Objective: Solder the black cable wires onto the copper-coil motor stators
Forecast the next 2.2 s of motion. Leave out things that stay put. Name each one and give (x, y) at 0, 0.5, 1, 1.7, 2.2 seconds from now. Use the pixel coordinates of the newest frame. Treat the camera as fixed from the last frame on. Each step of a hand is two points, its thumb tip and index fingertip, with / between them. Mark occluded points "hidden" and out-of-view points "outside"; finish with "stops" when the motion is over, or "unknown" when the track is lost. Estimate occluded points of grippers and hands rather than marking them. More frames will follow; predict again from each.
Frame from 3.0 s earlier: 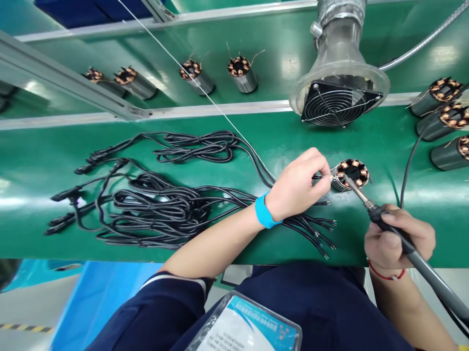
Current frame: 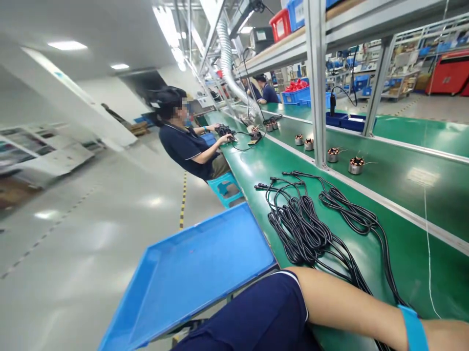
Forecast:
bundled black cable: hidden hidden (351, 210) (375, 225) (373, 224)
thin silver solder wire: hidden hidden (411, 213) (443, 204) (424, 205)

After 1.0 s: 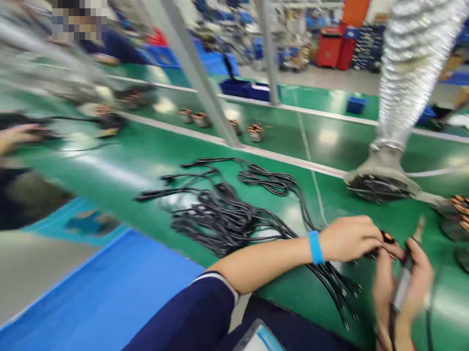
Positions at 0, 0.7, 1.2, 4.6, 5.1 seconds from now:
soldering iron: (405, 275) (410, 275) (406, 280) (427, 330) (424, 290)
bundled black cable: (267, 180) (283, 185) (282, 186) (293, 194) (291, 192)
thin silver solder wire: (311, 166) (322, 151) (313, 156) (316, 177) (315, 171)
left hand: (385, 246)/(383, 247) (378, 246)/(380, 248) (364, 238)/(368, 245) stops
right hand: (386, 251)/(405, 237) (383, 252)/(408, 239) (380, 263)/(395, 242) (396, 315)/(408, 297) (395, 268)/(411, 247)

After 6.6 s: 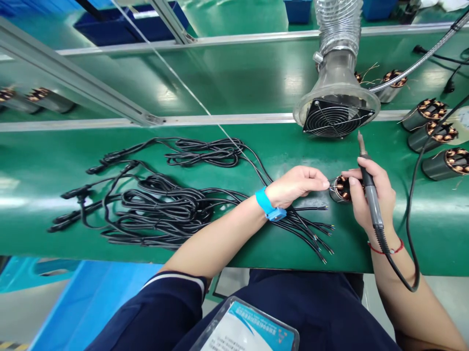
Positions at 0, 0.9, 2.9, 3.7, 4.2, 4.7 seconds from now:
soldering iron: (371, 191) (359, 196) (375, 190) (368, 186) (365, 183) (373, 184)
copper-coil motor stator: (341, 189) (343, 188) (257, 118) stops
copper-coil motor stator: (358, 78) (358, 78) (358, 78) (263, 80) (261, 79) (260, 78)
copper-coil motor stator: (391, 86) (391, 86) (391, 86) (391, 86) (391, 86) (293, 71)
bundled black cable: (204, 153) (203, 153) (186, 147) stops
thin silver solder wire: (198, 100) (194, 90) outside stops
left hand: (333, 187)/(323, 187) (332, 180)/(324, 188) (321, 173)/(322, 176) (274, 70)/(267, 65) unknown
right hand: (351, 181)/(356, 160) (338, 194)/(344, 168) (355, 185)/(365, 166) unknown

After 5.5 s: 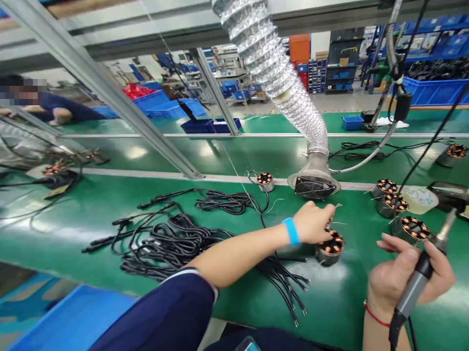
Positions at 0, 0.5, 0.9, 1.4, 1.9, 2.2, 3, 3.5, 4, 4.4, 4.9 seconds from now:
soldering iron: (418, 278) (365, 238) (354, 228) (349, 259) (333, 249) (330, 248) (329, 246) (331, 246) (327, 254) (322, 248) (315, 249)
copper-coil motor stator: (325, 225) (349, 216) (349, 219) (321, 246) (318, 241) (317, 240) (314, 240) (316, 240) (309, 238) stops
copper-coil motor stator: (330, 249) (393, 227) stops
thin silver solder wire: (224, 146) (224, 146) (212, 158) (190, 166) (215, 173) (227, 166) (234, 172) (241, 176) (241, 168) (245, 162) (245, 162)
left hand: (331, 235)/(332, 219) (291, 210)/(292, 205) (269, 207)/(273, 204) (282, 266)/(279, 274) (304, 241)/(299, 242) (309, 225)/(306, 235) (299, 249)/(295, 252) (283, 278)/(287, 276) (292, 245)/(293, 250) (286, 235)/(293, 229) (296, 232)/(294, 242)
right hand: (411, 253)/(430, 243) (353, 226)/(369, 213) (349, 220)/(357, 209) (326, 249)/(343, 232) (314, 250)/(326, 225) (310, 251)/(322, 225) (309, 253)/(320, 223) (314, 254)/(322, 223) (308, 250)/(318, 230) (302, 241)/(313, 225) (295, 247)/(307, 226)

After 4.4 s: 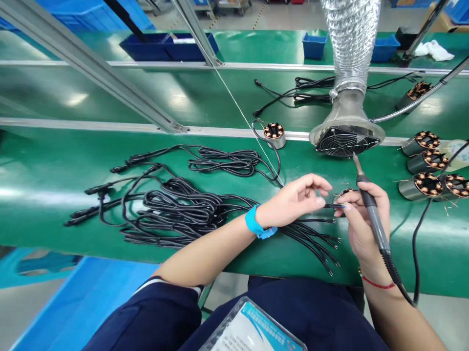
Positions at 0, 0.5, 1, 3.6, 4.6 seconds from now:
soldering iron: (372, 214) (363, 215) (360, 216) hidden (376, 232)
left hand: (331, 202)/(329, 193) (330, 195)/(322, 204) (320, 203)/(315, 208) (332, 202)/(330, 203) (325, 187)/(326, 194)
right hand: (342, 206)/(358, 188) (333, 212)/(353, 190) (334, 212)/(347, 191) unknown

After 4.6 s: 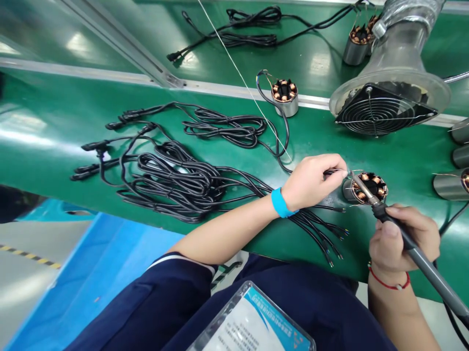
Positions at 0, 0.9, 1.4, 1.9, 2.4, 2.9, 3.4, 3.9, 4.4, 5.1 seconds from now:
soldering iron: (403, 239) (407, 239) (404, 240) (410, 219) (385, 199) (388, 200) (388, 202) (386, 195) (379, 189) (398, 254)
left hand: (341, 172)/(341, 180) (340, 169)/(340, 177) (341, 169)/(340, 177) (341, 168)/(341, 176) (343, 168)/(342, 176) (340, 171)/(338, 178) (349, 183)/(356, 187) (343, 182)/(342, 189) (337, 176)/(336, 183) (338, 175)/(342, 181)
right hand: (384, 224)/(385, 212) (391, 226)/(390, 216) (381, 224)/(384, 212) (379, 210)/(414, 183) (357, 188)/(384, 159) (356, 188)/(390, 164) (353, 191)/(389, 166) (355, 191)/(386, 164) (355, 181)/(376, 155) (374, 238)/(379, 226)

